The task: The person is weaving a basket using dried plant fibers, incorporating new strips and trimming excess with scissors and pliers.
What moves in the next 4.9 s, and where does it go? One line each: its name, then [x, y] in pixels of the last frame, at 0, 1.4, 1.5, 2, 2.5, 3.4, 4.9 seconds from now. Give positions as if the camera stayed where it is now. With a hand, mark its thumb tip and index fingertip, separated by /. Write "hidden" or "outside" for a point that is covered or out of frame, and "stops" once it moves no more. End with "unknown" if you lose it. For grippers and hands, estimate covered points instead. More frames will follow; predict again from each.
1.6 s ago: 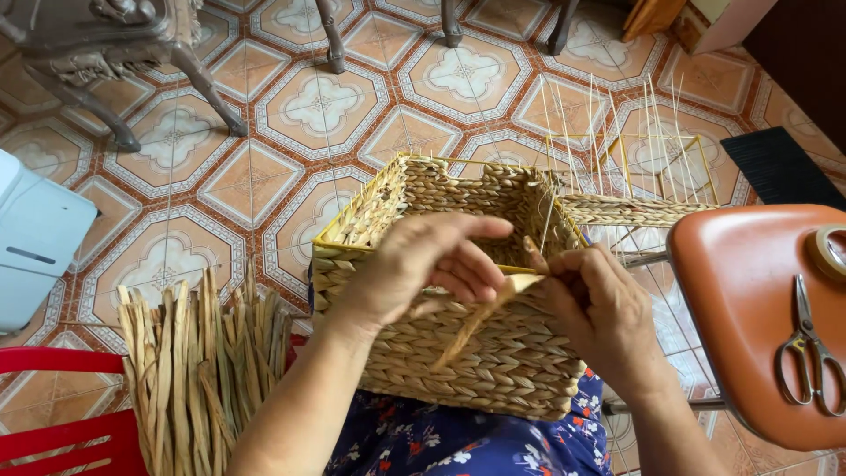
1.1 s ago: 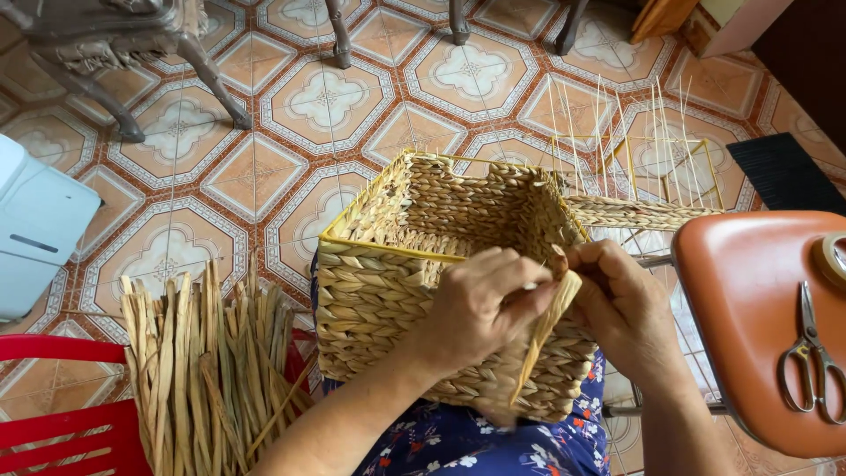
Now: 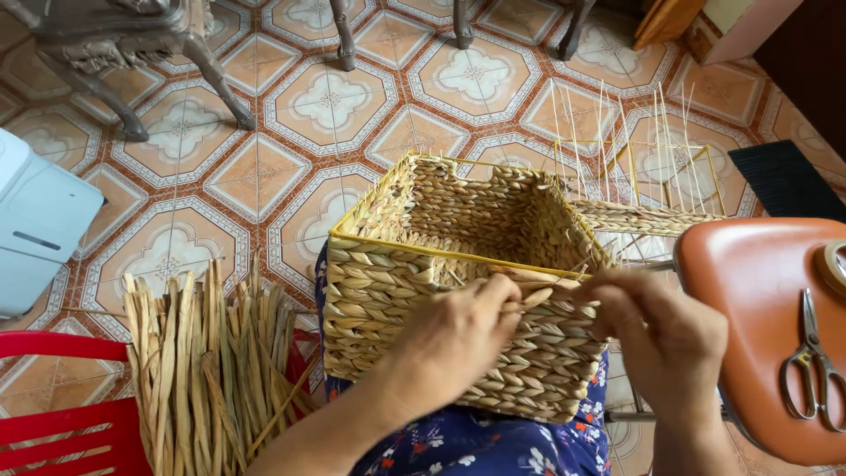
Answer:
short dried fiber strip: [535, 280] [502, 360] [493, 366] [494, 369] [501, 367] [503, 357] [503, 365]
left hand: [515, 316]/[507, 307] [536, 307]/[534, 289] [534, 308]/[535, 290] [543, 303]/[538, 285] [533, 304]/[523, 279] [496, 280]/[482, 271] [552, 303]/[542, 281]
right hand: [593, 287]/[585, 276] [599, 299]/[564, 276] [661, 218]/[633, 209] [544, 283]/[525, 280] [538, 272]/[534, 272] [586, 291]/[613, 246] [566, 304]/[582, 293]

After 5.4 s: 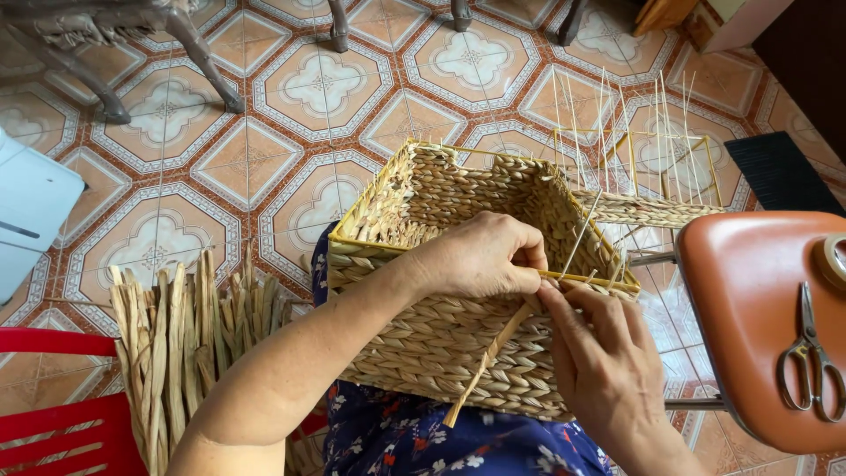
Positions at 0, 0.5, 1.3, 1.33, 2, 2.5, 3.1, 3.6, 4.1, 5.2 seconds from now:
woven rectangular basket: [473, 278] [475, 275] [481, 273] [481, 273] [481, 270] [477, 274] [476, 276] [487, 277] [483, 273] [492, 270]
short dried fiber strip: [490, 354] [499, 357] [499, 356] [499, 354] [512, 326] [522, 285] [506, 286] [513, 273] [546, 265] [551, 255]
left hand: [538, 287]/[531, 276] [541, 296]/[536, 275] [540, 281]/[543, 271] [536, 280]/[544, 273] [543, 316]/[522, 292] [504, 295]/[518, 281] [492, 296]/[499, 287] [500, 302]/[521, 277] [520, 302]/[546, 277] [533, 321]/[562, 298]
right hand: [553, 326]/[547, 286] [572, 313]/[571, 274] [544, 280]/[538, 267] [543, 280]/[536, 263] [568, 249]/[559, 237] [562, 252]/[551, 246] [532, 249]/[509, 233] [526, 263]/[495, 250] [554, 257]/[543, 247] [568, 269]/[549, 262]

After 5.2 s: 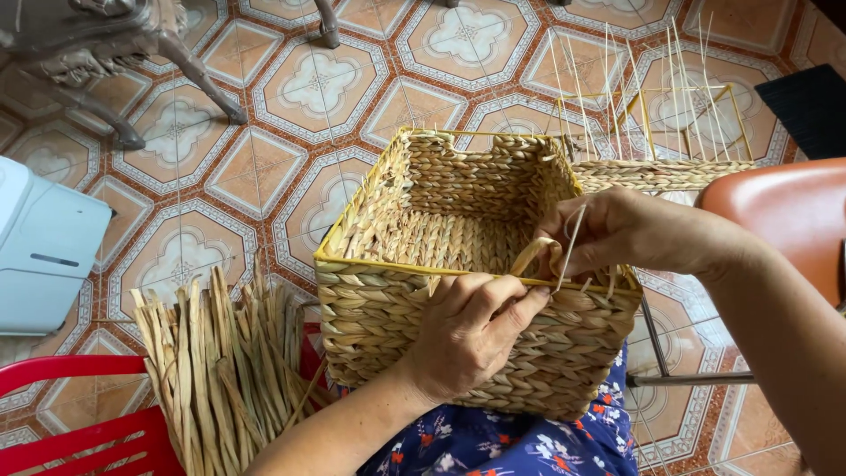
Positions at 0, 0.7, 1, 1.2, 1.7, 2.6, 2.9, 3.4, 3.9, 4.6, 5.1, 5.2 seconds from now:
short dried fiber strip: [535, 249] [530, 249] [528, 248] [528, 245] [526, 245] [545, 320] [560, 323] [556, 283] [556, 279] [528, 289] [529, 279] [528, 280]
left hand: [521, 319]/[546, 294] [526, 316]/[544, 290] [537, 301]/[544, 277] [545, 292]/[540, 277] [528, 281]/[514, 248] [534, 277]/[556, 257] [561, 306]/[550, 273] [547, 297]/[539, 268] [543, 282]/[541, 271] [537, 275]/[551, 276] [531, 253]/[564, 243] [534, 275]/[559, 268]
right hand: [555, 261]/[538, 255] [532, 278]/[519, 267] [546, 273]/[529, 259] [555, 265]/[524, 236] [535, 275]/[542, 258] [561, 380]/[560, 370] [576, 346]/[596, 326] [565, 301]/[580, 293] [562, 301]/[566, 281] [559, 337]/[557, 292] [612, 290]/[629, 254] [597, 283]/[613, 243]

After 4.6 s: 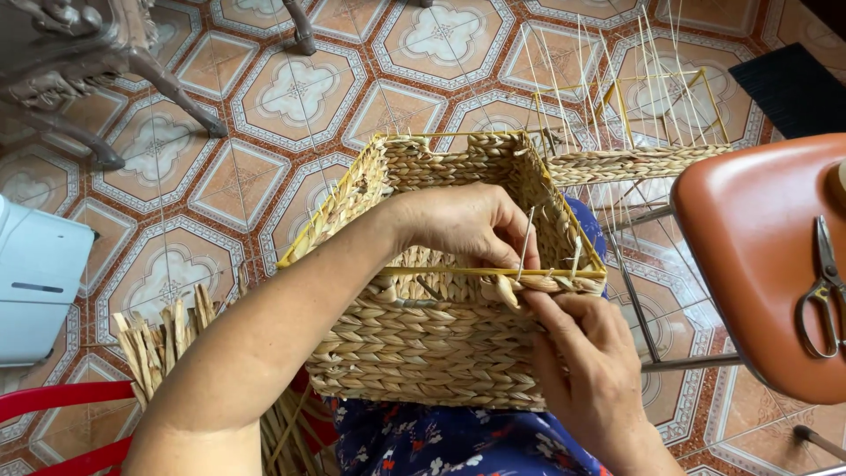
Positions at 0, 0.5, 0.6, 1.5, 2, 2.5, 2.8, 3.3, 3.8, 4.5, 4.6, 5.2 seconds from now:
woven rectangular basket: [447, 270] [448, 267] [447, 266] [450, 258] [445, 262] [440, 283] [440, 284] [441, 285] [441, 289] stops
metal scissors: [826, 283] [826, 283] [826, 283] [826, 283] [819, 268] [817, 270] [695, 305] [644, 288] [622, 300] [747, 257] [785, 233] [825, 325]
left hand: [517, 274]/[531, 273] [508, 252]/[541, 240] [513, 275]/[538, 266] [475, 230]/[512, 210] [579, 253]/[573, 253] [532, 227]/[532, 215] [573, 246]/[568, 238] [583, 250]/[570, 239] [553, 230]/[554, 225] [501, 205]/[492, 167] [510, 252]/[517, 236] [522, 289]/[516, 286]
right hand: [541, 336]/[535, 292] [591, 286]/[606, 249] [575, 280]/[589, 238] [688, 241]/[678, 223] [817, 308]/[814, 308] [806, 307]/[819, 288] [704, 368]/[690, 278] [677, 343]/[653, 258] [657, 347]/[635, 258] [740, 282]/[744, 226] [774, 264]/[790, 239] [735, 296]/[756, 266]

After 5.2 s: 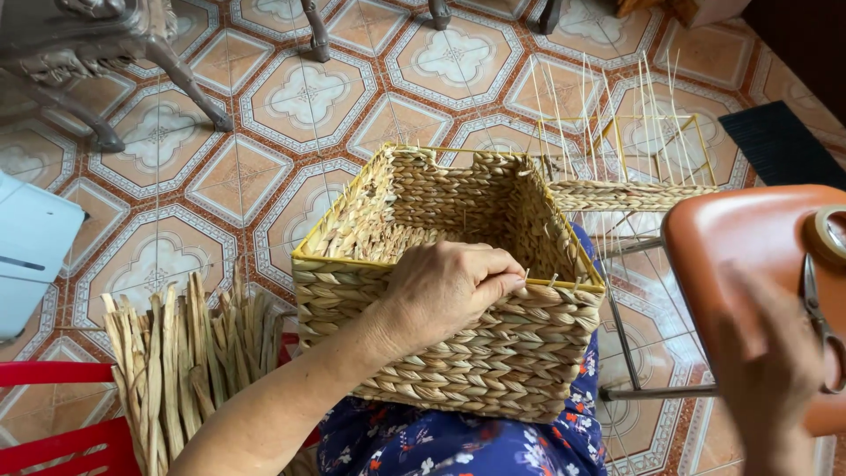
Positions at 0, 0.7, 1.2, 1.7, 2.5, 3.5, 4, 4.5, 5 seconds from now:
woven rectangular basket: [449, 280] [448, 264] [446, 278] [452, 288] [452, 256] [449, 228] [444, 212] [440, 219] [453, 220]
left hand: [523, 284]/[517, 282] [523, 295]/[505, 291] [527, 307]/[540, 277] [468, 281]/[472, 243] [435, 309]/[409, 299] [447, 344]/[436, 342] [360, 335]/[351, 309] [347, 336]/[348, 316] [384, 307]/[394, 312]
right hand: [715, 311]/[734, 284] [538, 365]/[535, 315] [534, 365]/[536, 318] [589, 324]/[603, 275] [586, 323]/[609, 272] [548, 339]/[563, 295] [548, 320]/[563, 282] [566, 318]/[576, 284] [564, 319]/[573, 292]

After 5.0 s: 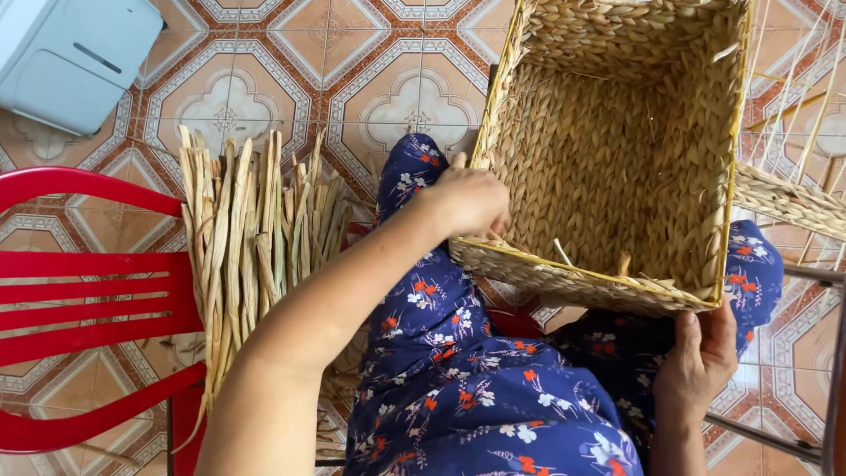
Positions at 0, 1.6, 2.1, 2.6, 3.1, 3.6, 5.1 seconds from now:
woven rectangular basket: [608, 152] hidden [584, 160] stops
long dried fiber strip: hidden [244, 287] [148, 255] [254, 231] [397, 209] [590, 140] [459, 262]
left hand: [483, 226]/[491, 235] [260, 243]/[260, 246] [55, 203]/[58, 190] [279, 230]/[292, 216] [249, 300]/[251, 300] [244, 277]/[217, 245] [488, 237]/[514, 234]

